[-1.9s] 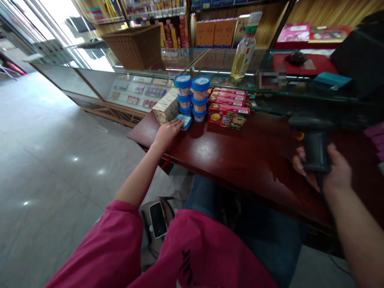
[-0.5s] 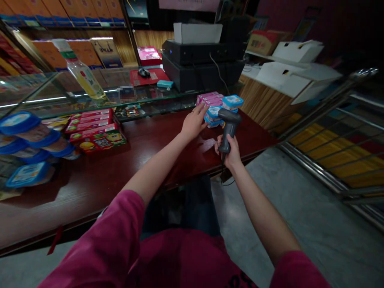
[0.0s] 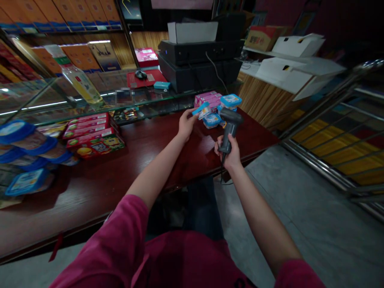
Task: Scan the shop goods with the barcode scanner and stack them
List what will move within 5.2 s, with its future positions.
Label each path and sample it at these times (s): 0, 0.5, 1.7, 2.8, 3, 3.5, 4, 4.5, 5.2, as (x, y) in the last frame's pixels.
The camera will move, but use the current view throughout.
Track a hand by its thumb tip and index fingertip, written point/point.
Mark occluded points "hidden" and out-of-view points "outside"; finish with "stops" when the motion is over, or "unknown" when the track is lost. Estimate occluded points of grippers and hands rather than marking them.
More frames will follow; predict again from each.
black barcode scanner: (230, 126) (175, 123) (164, 132) (108, 159) (108, 159) (139, 144) (223, 128) (231, 127) (164, 128)
blue-lidded rectangular tub: (202, 110) (153, 132) (145, 137) (67, 179) (63, 175) (57, 173) stops
blue-lidded rectangular tub: (212, 120) (212, 120) (212, 120) (212, 120) (212, 120) (212, 120) (212, 120) (211, 120) (144, 133)
left hand: (197, 114)/(197, 111) (147, 132)/(152, 128) (141, 133)/(139, 133) (62, 191)/(71, 178) (56, 187)/(69, 174) (69, 183)/(80, 165) (196, 138)/(194, 121) (210, 127)/(207, 117) (139, 133)/(145, 126)
right hand: (228, 132)/(224, 138) (176, 129)/(178, 135) (164, 140)/(168, 143) (108, 170)/(123, 166) (108, 170)/(124, 166) (141, 154)/(150, 156) (222, 135)/(219, 139) (228, 132)/(224, 135) (165, 133)/(170, 139)

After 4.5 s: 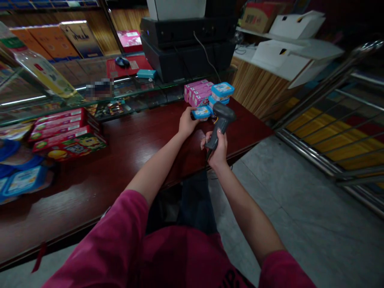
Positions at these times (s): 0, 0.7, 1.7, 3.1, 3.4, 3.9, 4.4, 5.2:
black barcode scanner: (221, 121) (146, 125) (140, 135) (40, 187) (41, 185) (52, 177) (168, 125) (240, 126)
blue-lidded rectangular tub: (202, 113) (126, 131) (121, 129) outside outside outside stops
left hand: (201, 121)/(197, 110) (121, 132)/(129, 122) (107, 122)/(123, 121) outside outside outside (122, 151)/(127, 139) (220, 101)/(218, 87)
right hand: (218, 127)/(215, 130) (146, 131)/(155, 137) (139, 146)/(145, 144) (37, 203)/(65, 191) (41, 201)/(63, 190) (49, 190)/(77, 180) (162, 145)/(167, 136) (228, 129)/(231, 129)

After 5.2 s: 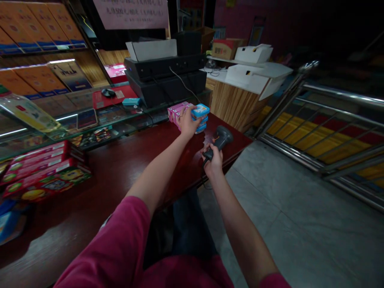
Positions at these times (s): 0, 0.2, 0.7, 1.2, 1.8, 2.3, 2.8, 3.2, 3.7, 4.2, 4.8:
black barcode scanner: (220, 140) (217, 141) (135, 154) (135, 153) (130, 158) (127, 159) (129, 156) (93, 173) (84, 184) (105, 171) (196, 135)
blue-lidded rectangular tub: (200, 111) (185, 111) (112, 155) (106, 152) (102, 150) (107, 150) (107, 148) (10, 191) outside outside outside
left hand: (201, 119)/(197, 107) (188, 117)/(178, 107) (108, 153)/(117, 152) (102, 153)/(107, 147) (95, 151)/(111, 146) (101, 153)/(113, 147) (104, 152)/(103, 145) (31, 195)/(1, 194) outside outside (120, 171)/(117, 159)
right hand: (209, 144)/(213, 143) (208, 146)/(211, 144) (135, 169)/(142, 167) (133, 169)/(143, 166) (130, 164)/(138, 169) (128, 165)/(132, 169) (129, 163)/(137, 166) (93, 182)/(105, 181) (81, 194)/(101, 189) (104, 178)/(114, 177) (189, 149)/(194, 146)

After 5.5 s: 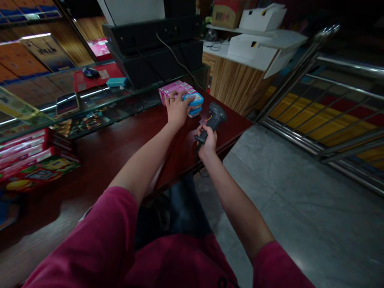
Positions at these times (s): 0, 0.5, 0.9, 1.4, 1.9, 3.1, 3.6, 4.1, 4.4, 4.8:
black barcode scanner: (212, 120) (158, 126) (114, 135) (112, 141) (113, 140) (8, 206) outside (66, 172) (145, 132) (218, 113)
blue-lidded rectangular tub: (193, 100) (117, 122) (91, 144) (91, 141) (90, 142) outside outside outside stops
left hand: (193, 106)/(194, 99) (111, 126)/(112, 123) (87, 140)/(91, 138) (76, 138)/(91, 139) (75, 138)/(90, 138) outside unknown
right hand: (203, 126)/(206, 123) (156, 140)/(156, 136) (114, 151)/(119, 146) (112, 158)/(123, 156) (113, 158)/(125, 154) (13, 228)/(35, 211) outside/(24, 218) (68, 194)/(85, 181) (142, 150)/(149, 143) (208, 118)/(213, 118)

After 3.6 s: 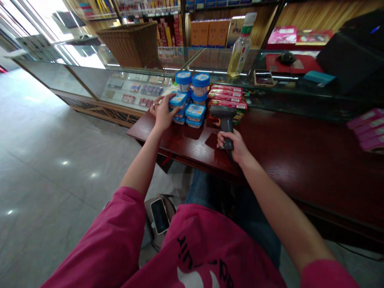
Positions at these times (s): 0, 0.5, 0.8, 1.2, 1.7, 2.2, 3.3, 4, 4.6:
black barcode scanner: (226, 121) (270, 127) (367, 146) outside outside (369, 142) (310, 115) (304, 118) (308, 120)
blue-lidded rectangular tub: outside outside outside outside outside (296, 121) (264, 112) (264, 112) (272, 124)
right hand: (219, 133)/(224, 132) (260, 141)/(263, 140) (342, 158)/(342, 157) outside outside (358, 152)/(354, 152) (296, 127)/(301, 127) (294, 129)/(299, 130) (295, 130)/(298, 129)

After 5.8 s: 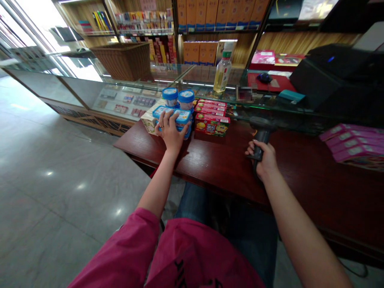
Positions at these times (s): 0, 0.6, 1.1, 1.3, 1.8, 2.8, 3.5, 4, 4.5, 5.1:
black barcode scanner: (262, 133) (317, 136) outside outside outside (314, 154) (323, 158) (329, 159) (323, 158) (255, 138)
pink snack box: (363, 155) (363, 155) (363, 155) (374, 156) (316, 150) (266, 132) (276, 137) (262, 133) (237, 142) (209, 130)
left hand: (187, 122)/(178, 115) (229, 139)/(227, 126) (340, 166)/(343, 143) (354, 159)/(338, 142) (295, 147)/(297, 139) (248, 134)/(253, 126) (261, 135)/(276, 122) (260, 131)/(268, 125) (232, 139)/(245, 133) (205, 130)/(217, 120)
right hand: (251, 142)/(255, 141) (297, 146)/(305, 145) outside outside outside (298, 163)/(304, 164) (305, 165)/(313, 168) (309, 165)/(316, 168) (305, 165)/(311, 167) (250, 146)/(253, 146)

